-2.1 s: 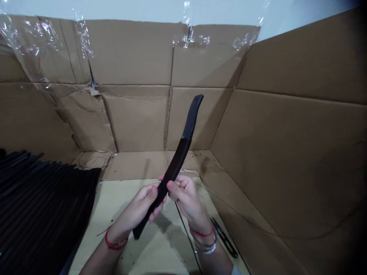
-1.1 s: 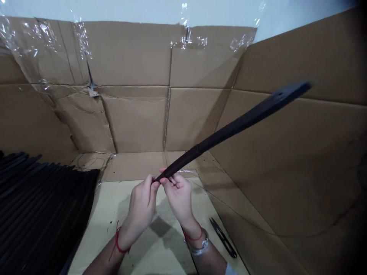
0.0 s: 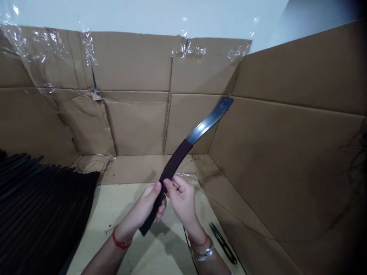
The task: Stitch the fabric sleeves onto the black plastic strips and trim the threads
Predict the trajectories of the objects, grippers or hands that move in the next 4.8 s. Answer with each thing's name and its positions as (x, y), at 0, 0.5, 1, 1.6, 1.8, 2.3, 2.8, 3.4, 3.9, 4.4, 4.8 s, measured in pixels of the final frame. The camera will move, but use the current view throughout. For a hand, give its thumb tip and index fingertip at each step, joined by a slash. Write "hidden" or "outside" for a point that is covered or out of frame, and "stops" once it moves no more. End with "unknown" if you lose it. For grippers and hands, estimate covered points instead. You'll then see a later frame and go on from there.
black plastic strip with dark brown sleeve: (177, 160) (174, 159) (155, 155) (81, 136) (109, 136) (159, 151) (161, 155) (170, 159) (178, 157) (161, 152) (168, 158)
dark brown cord: (186, 235) (191, 248) (161, 190) (234, 155) (170, 200) (145, 234) (179, 227) (180, 232) (182, 233) (178, 234) (178, 230)
left hand: (160, 181)/(163, 197) (156, 190)/(155, 207) (146, 177)/(147, 193) (93, 162)/(98, 178) (111, 166)/(115, 183) (150, 175)/(150, 188) (152, 176)/(157, 194) (159, 184)/(159, 194) (158, 181)/(160, 196) (153, 175)/(158, 192) (160, 181)/(161, 195)
right hand: (162, 178)/(161, 184) (157, 191)/(153, 197) (147, 189)/(153, 188) (243, 157)/(243, 154) (198, 162)/(192, 159) (154, 178)/(153, 182) (158, 178)/(162, 184) (156, 183)/(155, 182) (159, 185)/(155, 180) (158, 176)/(155, 180) (160, 178)/(157, 181)

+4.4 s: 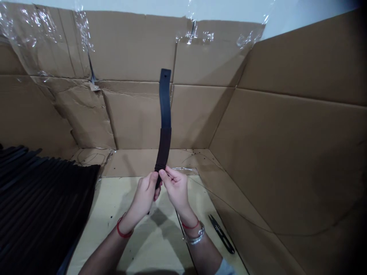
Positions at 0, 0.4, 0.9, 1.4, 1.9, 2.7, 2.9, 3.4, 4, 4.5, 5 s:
black plastic strip with dark brown sleeve: (165, 147) (172, 153) (184, 148) (176, 155) (177, 148) (166, 156) (168, 158) (161, 161) (176, 157) (181, 150) (180, 159)
dark brown cord: (182, 229) (182, 226) (186, 230) (183, 225) (185, 228) (189, 233) (187, 231) (182, 233) (185, 227) (190, 237) (190, 234)
left hand: (156, 170)/(160, 187) (163, 176)/(164, 190) (159, 177)/(162, 190) (162, 178)/(164, 195) (162, 177)/(165, 199) (159, 176)/(165, 200) (159, 177)/(162, 202) (152, 175)/(161, 203) (162, 179)/(167, 192) (163, 182)/(166, 196) (165, 184)/(168, 204)
right hand: (161, 171)/(158, 175) (164, 173)/(160, 176) (167, 173)/(163, 173) (164, 177)/(158, 179) (164, 179)/(158, 179) (162, 177)/(166, 183) (163, 178)/(170, 184) (162, 179)/(162, 184) (165, 176)/(163, 181) (168, 178)/(163, 174) (171, 179)/(164, 177)

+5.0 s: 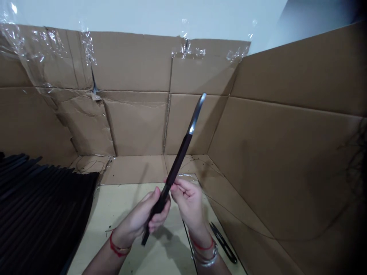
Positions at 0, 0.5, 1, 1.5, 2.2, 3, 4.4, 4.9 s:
black plastic strip with dark brown sleeve: (177, 164) (180, 158) (175, 153) (183, 159) (177, 154) (179, 165) (172, 161) (177, 164)
dark brown cord: (188, 238) (184, 233) (186, 235) (191, 246) (187, 245) (188, 242) (186, 240) (193, 245)
left hand: (163, 189)/(166, 210) (161, 183)/(165, 203) (160, 188)/(163, 203) (160, 186)/(164, 202) (159, 186)/(164, 210) (162, 199)/(164, 217) unknown
right hand: (168, 183)/(162, 182) (165, 183)/(158, 181) (168, 186)/(160, 188) (167, 183)/(164, 190) (163, 191)/(161, 192) (161, 195)/(160, 194) (156, 191)/(159, 190) (158, 193)/(162, 207)

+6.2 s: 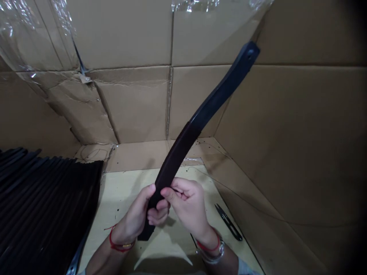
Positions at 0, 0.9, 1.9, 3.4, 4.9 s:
black plastic strip with dark brown sleeve: (182, 149) (194, 159) (177, 154) (168, 149) (176, 144)
dark brown cord: (196, 247) (185, 202) (180, 243) (197, 251) (191, 233)
left hand: (154, 182)/(158, 207) (157, 192)/(167, 216) (153, 196)/(161, 211) (153, 181)/(166, 199) (156, 177)/(165, 190)
right hand: (158, 187)/(160, 191) (161, 202)/(166, 216) (155, 195)/(152, 189) (164, 182)/(167, 197) (165, 175)/(163, 181)

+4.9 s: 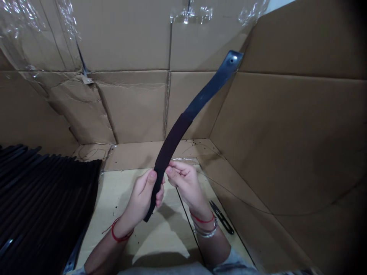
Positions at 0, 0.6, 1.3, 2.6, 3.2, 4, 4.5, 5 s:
black plastic strip with dark brown sleeve: (174, 140) (167, 141) (179, 146) (173, 137) (159, 141) (155, 143) (147, 153) (152, 179)
dark brown cord: (186, 216) (189, 223) (191, 218) (184, 215) (188, 224) (190, 226) (185, 234) (173, 212)
left hand: (155, 169)/(163, 182) (158, 172)/(163, 183) (160, 177)/(170, 188) (157, 166)/(163, 189) (150, 167)/(159, 179) (155, 169)/(160, 171) (148, 174)/(152, 178) (158, 200)/(161, 202)
right hand: (164, 167)/(162, 174) (159, 171)/(157, 174) (166, 180)/(159, 175) (162, 171)/(157, 167) (160, 171)/(159, 170) (160, 171)/(161, 173) (167, 205)/(166, 207) (173, 217)/(171, 221)

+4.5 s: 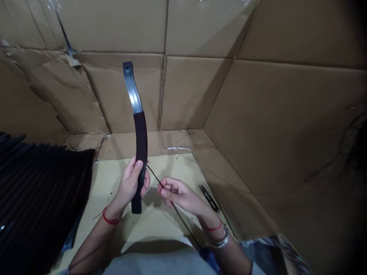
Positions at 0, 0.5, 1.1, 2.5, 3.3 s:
black plastic strip with dark brown sleeve: (142, 140) (147, 165) (150, 168) (149, 163) (150, 165)
black thread snips: (209, 199) (209, 199) (209, 199) (169, 215) (169, 213)
dark brown cord: (177, 212) (166, 194) (174, 230) (162, 199) (162, 201)
left hand: (142, 160)/(146, 164) (152, 184)/(155, 186) (153, 190)/(157, 193) (155, 194)/(156, 198) (156, 198)/(158, 200)
right hand: (160, 187)/(159, 190) (166, 199)/(164, 202) (190, 195)/(191, 188) (161, 210)/(163, 223) (163, 211)/(166, 223)

